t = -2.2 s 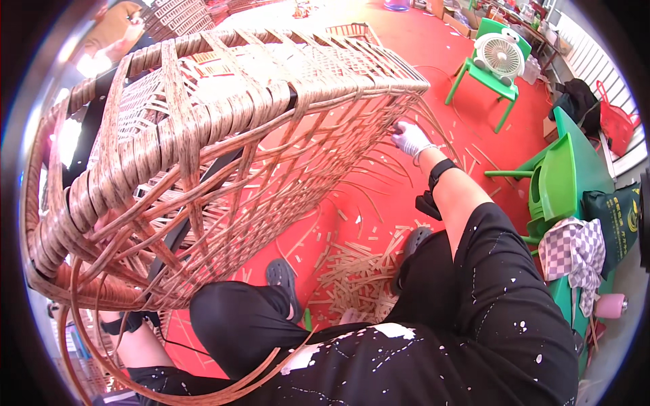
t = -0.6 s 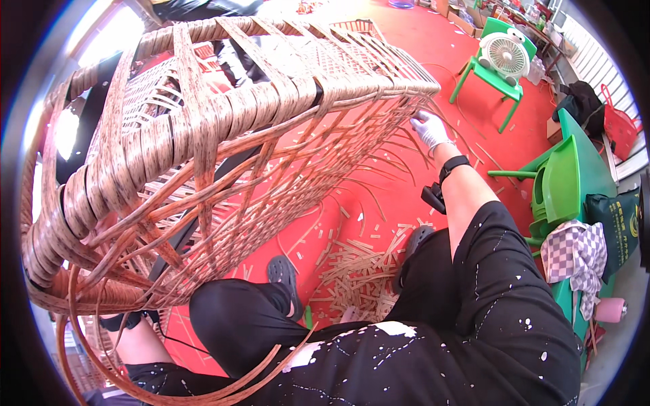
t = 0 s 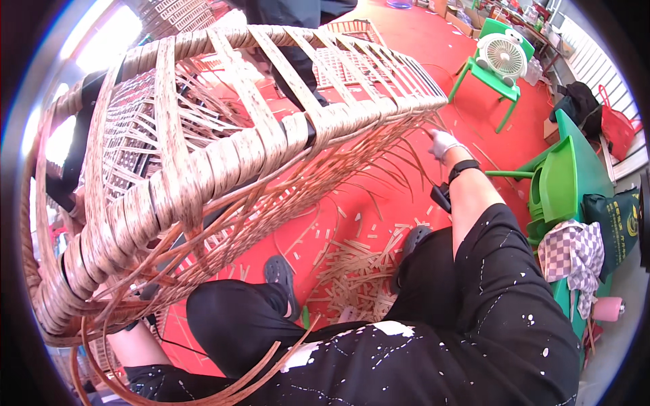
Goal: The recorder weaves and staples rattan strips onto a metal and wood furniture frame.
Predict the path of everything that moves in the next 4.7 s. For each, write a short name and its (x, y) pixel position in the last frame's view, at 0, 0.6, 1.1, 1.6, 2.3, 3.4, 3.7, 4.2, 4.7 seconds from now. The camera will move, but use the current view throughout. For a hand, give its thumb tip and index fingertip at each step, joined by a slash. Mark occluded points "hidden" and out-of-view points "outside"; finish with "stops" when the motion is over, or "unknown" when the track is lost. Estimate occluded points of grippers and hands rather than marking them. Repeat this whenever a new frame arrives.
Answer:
rattan-woven metal furniture frame: (229, 167) (165, 189) (205, 161) (218, 160) (226, 162) (281, 194) (358, 205) (372, 230) (313, 216)
left hand: (334, 308)/(344, 306) (57, 213)/(88, 196) (75, 168)/(107, 159) (93, 257)/(105, 242) (104, 285)/(112, 271) (203, 49)/(209, 117) (401, 54)/(356, 125) (187, 176)/(206, 209) (146, 157)/(166, 180)
right hand: (429, 146)/(431, 139) (412, 117)/(409, 118) (426, 123)/(426, 129) (400, 119)/(397, 120) (401, 123)/(402, 125) (566, 94)/(481, 62) (598, 187)/(528, 138) (571, 213)/(542, 195) (473, 218)/(456, 214)

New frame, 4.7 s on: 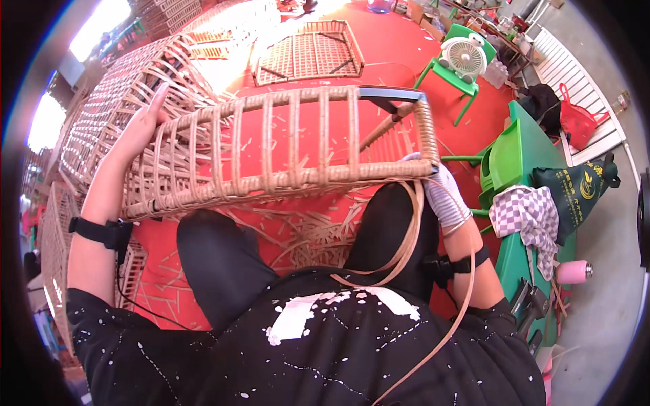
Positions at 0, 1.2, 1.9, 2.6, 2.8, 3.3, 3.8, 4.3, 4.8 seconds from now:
rattan-woven metal furniture frame: (289, 147) (275, 168) (292, 170) (318, 146) (319, 152) (313, 172) (317, 181) (311, 181) (309, 182)
tan rattan strip: hidden hidden (408, 243) (367, 80) (338, 118) (385, 109) (383, 137) (383, 139) (386, 142)
left hand: (162, 95)/(170, 121) (178, 114)/(186, 125) (393, 222)/(402, 205) (396, 184)/(391, 175) (385, 200)/(386, 193) (389, 111)/(377, 109) (383, 132)/(369, 135) (390, 131)/(378, 131) (401, 119)/(383, 136)
right hand: (419, 160)/(406, 161) (428, 155)/(417, 160) (435, 201)/(429, 202) (413, 193)/(417, 178) (410, 200)/(411, 183) (407, 210)/(409, 195) (401, 224)/(405, 214) (395, 211)/(400, 199) (395, 199)/(400, 181)

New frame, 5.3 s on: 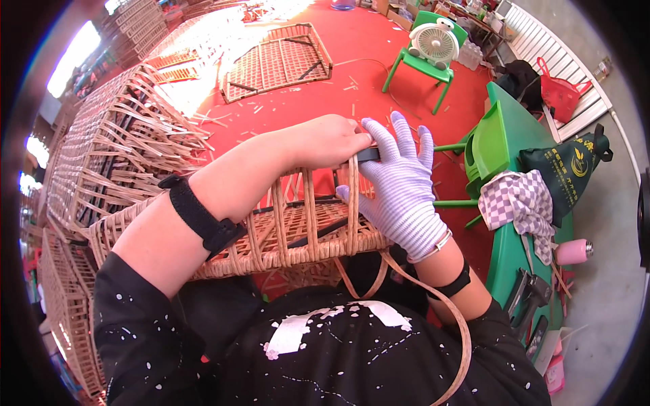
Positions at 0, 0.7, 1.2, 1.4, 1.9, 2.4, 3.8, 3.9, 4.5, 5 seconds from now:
rattan-woven metal furniture frame: (274, 218) (268, 217) (256, 217) (249, 215) (249, 209) (243, 213) (224, 219) (224, 218) (238, 218) (233, 219)
tan rattan strip: (353, 167) (352, 174) (354, 184) (362, 198) (353, 210) (357, 194) (370, 197) (374, 193) (377, 176) (380, 192)
left hand: (371, 138)/(358, 148) (362, 146)/(350, 145) (348, 186)/(353, 149) (342, 205)/(354, 175) (336, 215)/(357, 195) (347, 206)/(347, 222) (351, 197)/(355, 177) (353, 198)/(348, 186) (330, 201)/(310, 204) (337, 192)/(331, 216)
right hand: (349, 190)/(361, 160) (357, 191)/(358, 159) (369, 203)/(374, 197) (372, 219)/(378, 221) (354, 205)/(344, 178) (364, 202)/(356, 189) (373, 210)/(365, 193) (382, 196)/(368, 179) (358, 191)/(353, 179) (362, 202)/(358, 191)

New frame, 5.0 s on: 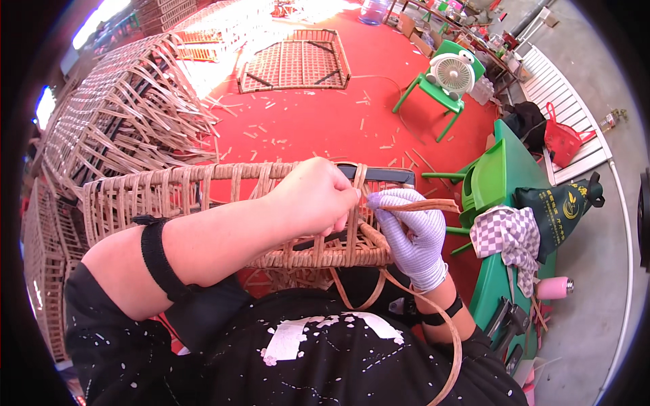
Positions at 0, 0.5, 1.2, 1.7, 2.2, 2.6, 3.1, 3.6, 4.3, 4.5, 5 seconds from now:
rattan-woven metal furniture frame: (249, 206) (259, 209) (281, 211) stops
tan rattan strip: (396, 206) (395, 137) (373, 127) (368, 168) (373, 183) (380, 159) (369, 162) (378, 185) (377, 188) (380, 187) (374, 171)
left hand: (354, 198)/(345, 221) (356, 185)/(356, 146) (367, 174)/(366, 154) (372, 178)/(364, 172) (382, 166)/(374, 164) (368, 152)/(359, 151) (374, 172)/(372, 153) (382, 176)/(373, 175) (379, 172)/(374, 173) (379, 170)/(374, 174) (380, 165)/(371, 171)
right hand: (378, 212)/(377, 201) (385, 152)/(383, 142) (374, 144)/(374, 149) (386, 203)/(395, 183) (374, 197)/(382, 190) (389, 140)/(391, 151) (372, 142)/(378, 149) (396, 201)/(407, 183) (395, 188)/(402, 166) (396, 189)/(393, 171) (391, 178)/(395, 170)

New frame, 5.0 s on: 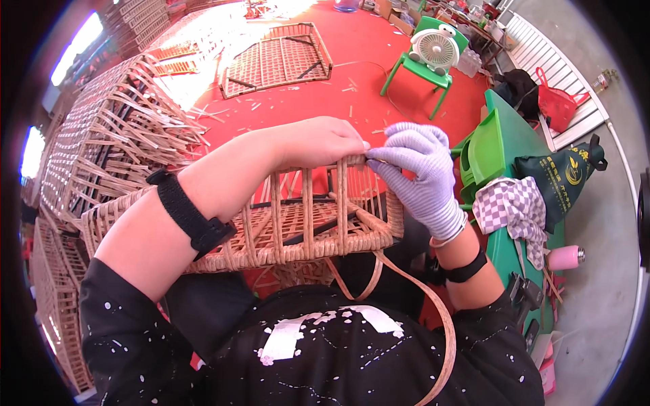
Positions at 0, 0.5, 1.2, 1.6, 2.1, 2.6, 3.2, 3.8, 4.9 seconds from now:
rattan-woven metal furniture frame: (269, 211) (274, 206) (289, 203) (309, 198) (274, 203) (268, 202) (273, 208) (277, 208) (270, 209)
tan rattan strip: (357, 159) (363, 158) (355, 146) (351, 139) (364, 145) (363, 145) (367, 149) stops
black pneumatic staple gun: (525, 294) (525, 294) (525, 294) (514, 310) (514, 306) (527, 287) (494, 246) (447, 152) (485, 168)
left hand: (364, 152)/(357, 159) (363, 158)/(353, 153) (360, 140)/(338, 153) (365, 124)/(343, 143) (379, 135)/(363, 145) (378, 136)/(359, 146) (380, 139)/(366, 152) (383, 140)/(371, 152) (377, 138)/(362, 154)
right hand: (375, 164)/(378, 155) (370, 134)/(365, 133) (458, 200)/(469, 185) (533, 291)/(531, 296) (518, 307)/(515, 311) (528, 287)/(527, 292) (490, 268)/(488, 251) (451, 188)/(453, 173) (476, 205)/(477, 197)

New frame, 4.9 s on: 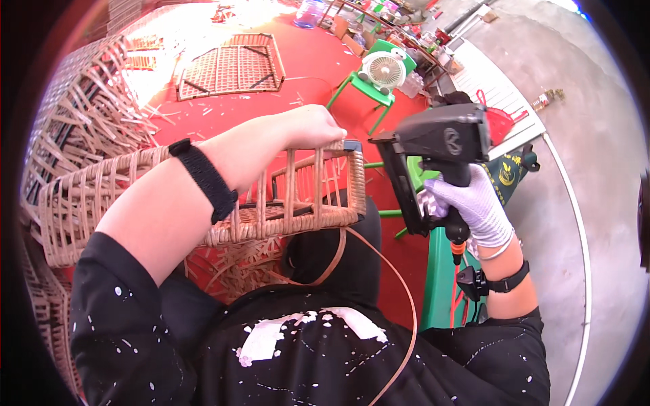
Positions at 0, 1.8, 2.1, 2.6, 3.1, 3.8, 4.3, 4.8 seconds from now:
rattan-woven metal furniture frame: (239, 198) (266, 186) (258, 187) (250, 190) (251, 189) (258, 189) (255, 190) (264, 193)
tan rattan strip: (333, 148) (322, 138) (324, 139) (330, 142) (330, 142) (334, 145) (332, 145) (326, 143)
black pneumatic staple gun: (435, 157) (470, 243) stops
red-handled scissors: hidden (466, 299) (472, 305) (520, 240) (408, 255) (386, 155) (379, 148) (474, 193)
left hand: (343, 136)/(327, 150) (332, 108)/(325, 125) (336, 109)/(325, 128) (345, 114)/(329, 133) (341, 117)/(330, 133) (343, 111)/(334, 135) (340, 110)/(332, 135) (341, 111)/(328, 133)
right hand: (430, 184)/(429, 179) (454, 312)/(466, 316) (467, 311)/(470, 312) (517, 248)/(511, 234) (398, 310)/(367, 297) (388, 172)/(397, 156) (395, 160)/(393, 144) (466, 202)/(477, 188)

